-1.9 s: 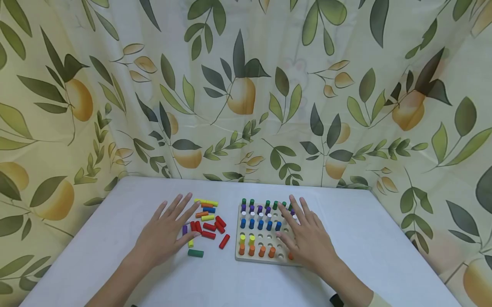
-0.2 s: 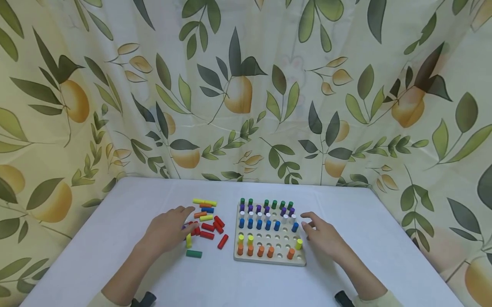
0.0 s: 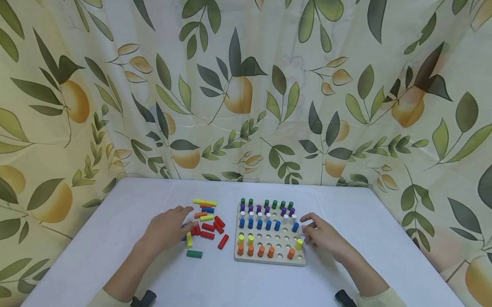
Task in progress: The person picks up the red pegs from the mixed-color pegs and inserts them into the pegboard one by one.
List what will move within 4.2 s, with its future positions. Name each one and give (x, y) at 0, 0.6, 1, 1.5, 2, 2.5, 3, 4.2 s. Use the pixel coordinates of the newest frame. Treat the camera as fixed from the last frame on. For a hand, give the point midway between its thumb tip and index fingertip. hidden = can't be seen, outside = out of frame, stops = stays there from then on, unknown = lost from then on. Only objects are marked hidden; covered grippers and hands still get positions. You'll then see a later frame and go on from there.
left hand: (202, 221) (201, 220) (203, 220) (208, 219) (210, 227) (209, 228) (210, 228) (213, 228)

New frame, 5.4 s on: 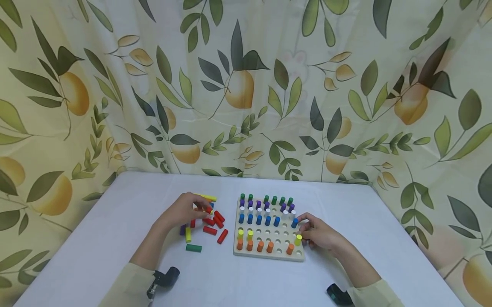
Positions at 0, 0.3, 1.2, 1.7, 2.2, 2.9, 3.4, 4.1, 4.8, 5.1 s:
red peg: (208, 210) (213, 207) (238, 205) (249, 205) (259, 206) (269, 212) (277, 215) (285, 215) (293, 218) (296, 222)
left hand: (219, 213) (224, 210) (249, 207) (261, 208) (271, 208) (280, 214) (288, 217) (295, 218) (303, 221) (306, 225)

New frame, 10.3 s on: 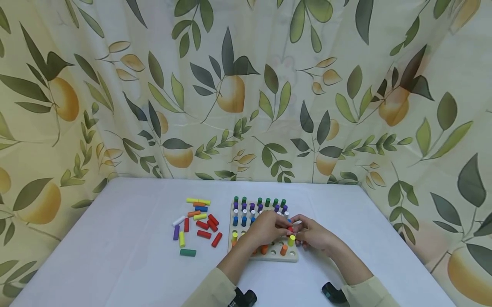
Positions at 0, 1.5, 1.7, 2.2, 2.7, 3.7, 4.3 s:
left hand: (299, 230) (274, 222) (270, 223) (259, 224) (249, 225) (222, 220) (215, 220)

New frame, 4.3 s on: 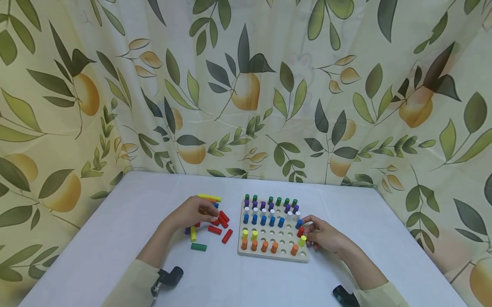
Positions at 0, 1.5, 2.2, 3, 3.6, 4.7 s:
red peg: hidden (215, 222) (215, 222) (215, 214) (216, 213) (224, 211)

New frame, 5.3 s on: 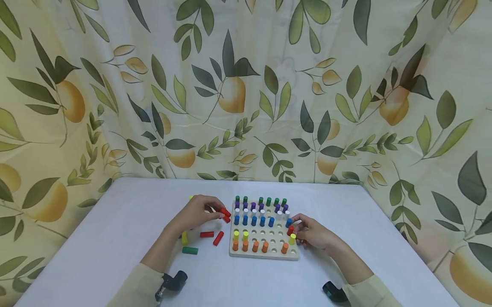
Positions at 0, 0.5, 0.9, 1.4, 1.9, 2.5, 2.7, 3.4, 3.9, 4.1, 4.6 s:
red peg: (223, 210) (231, 208) (237, 208) (247, 209) (254, 211) (258, 211) (260, 212) (266, 215) (275, 216) stops
left hand: (233, 213) (242, 211) (247, 210) (257, 210) (264, 213) (268, 214) (270, 214) (276, 216) (285, 219) stops

